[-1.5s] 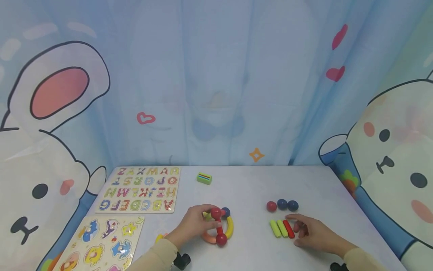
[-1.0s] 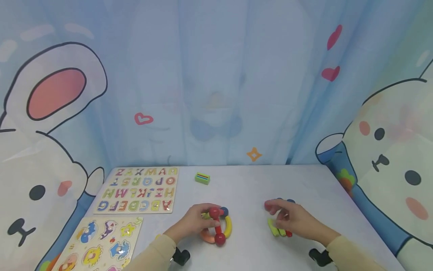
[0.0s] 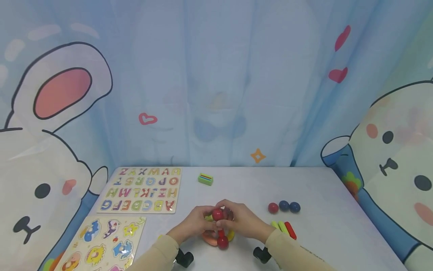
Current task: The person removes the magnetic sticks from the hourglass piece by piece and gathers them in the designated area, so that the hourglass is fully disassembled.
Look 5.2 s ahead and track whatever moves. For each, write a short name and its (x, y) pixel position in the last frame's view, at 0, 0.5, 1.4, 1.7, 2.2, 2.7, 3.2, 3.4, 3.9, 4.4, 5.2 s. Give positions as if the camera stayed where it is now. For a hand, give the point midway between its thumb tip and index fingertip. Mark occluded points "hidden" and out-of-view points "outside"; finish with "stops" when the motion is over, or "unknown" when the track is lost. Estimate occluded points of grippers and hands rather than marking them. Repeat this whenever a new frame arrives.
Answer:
red magnetic ball: (218, 215) (218, 214) (286, 195) (311, 205) (304, 207) stops
right hand: (227, 214) (228, 212) (291, 192) (316, 203) (311, 205) (311, 206) (313, 207) (317, 207) (278, 198) (240, 213) (237, 215)

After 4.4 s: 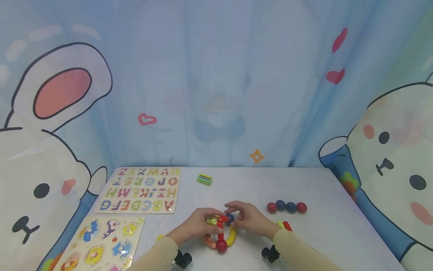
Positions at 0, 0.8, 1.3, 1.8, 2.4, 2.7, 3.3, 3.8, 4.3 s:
red magnetic stick: (224, 219) (227, 214) (231, 205) (239, 198) (304, 220) (305, 225) stops
right hand: (239, 213) (236, 215) (239, 209) (247, 198) (309, 218) (310, 223) (310, 223) (308, 222) (249, 225)

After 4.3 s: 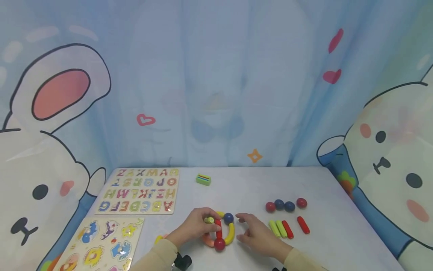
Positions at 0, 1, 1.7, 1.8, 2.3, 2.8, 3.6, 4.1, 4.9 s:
red magnetic stick: (219, 230) (217, 228) (219, 226) (221, 224) (229, 220) (231, 216) (240, 216) (270, 213) (315, 222)
left hand: (233, 221) (228, 222) (221, 222) (221, 222) (225, 224) stops
right hand: (248, 224) (237, 216) (228, 225) (231, 224) (238, 220) (239, 212) (248, 213) (275, 210) (319, 219)

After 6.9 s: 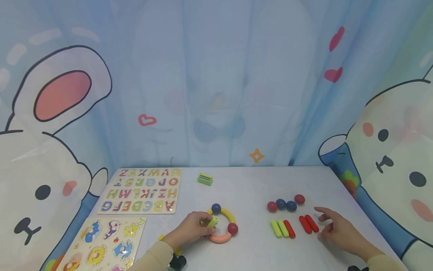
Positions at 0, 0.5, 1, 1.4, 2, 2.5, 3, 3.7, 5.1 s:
lime green magnetic stick: (212, 223) (215, 225) (216, 226) (219, 225) (219, 223) (221, 225) (223, 226) (227, 222) (322, 223)
red magnetic ball: hidden hidden (208, 239) (217, 237) (217, 235) (219, 238) (220, 239) (220, 239) (216, 239)
left hand: (228, 225) (229, 226) (230, 228) (232, 232) (226, 224) (226, 233) (231, 237) stops
right hand: (323, 218) (253, 221) (244, 219) (242, 214) (232, 221) (231, 222) (232, 222) (237, 212) (324, 219)

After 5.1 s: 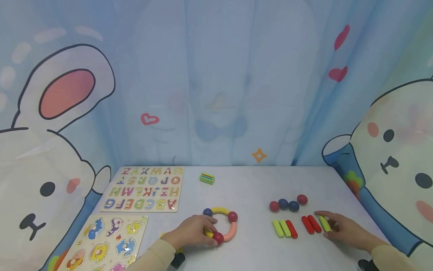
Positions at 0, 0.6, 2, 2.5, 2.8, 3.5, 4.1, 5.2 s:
red magnetic ball: (218, 238) (218, 239) (219, 239) (221, 238) (221, 239) (222, 239) (225, 235) (312, 198)
right hand: (326, 220) (326, 221) (322, 213) (236, 231) (231, 237) (232, 237) (234, 231) (316, 198)

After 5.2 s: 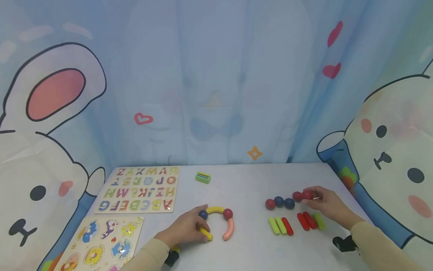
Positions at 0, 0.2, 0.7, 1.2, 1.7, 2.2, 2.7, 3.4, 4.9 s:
left hand: (222, 233) (222, 233) (222, 233) (222, 232) (222, 232) (222, 232) (222, 233) (219, 224) (219, 228)

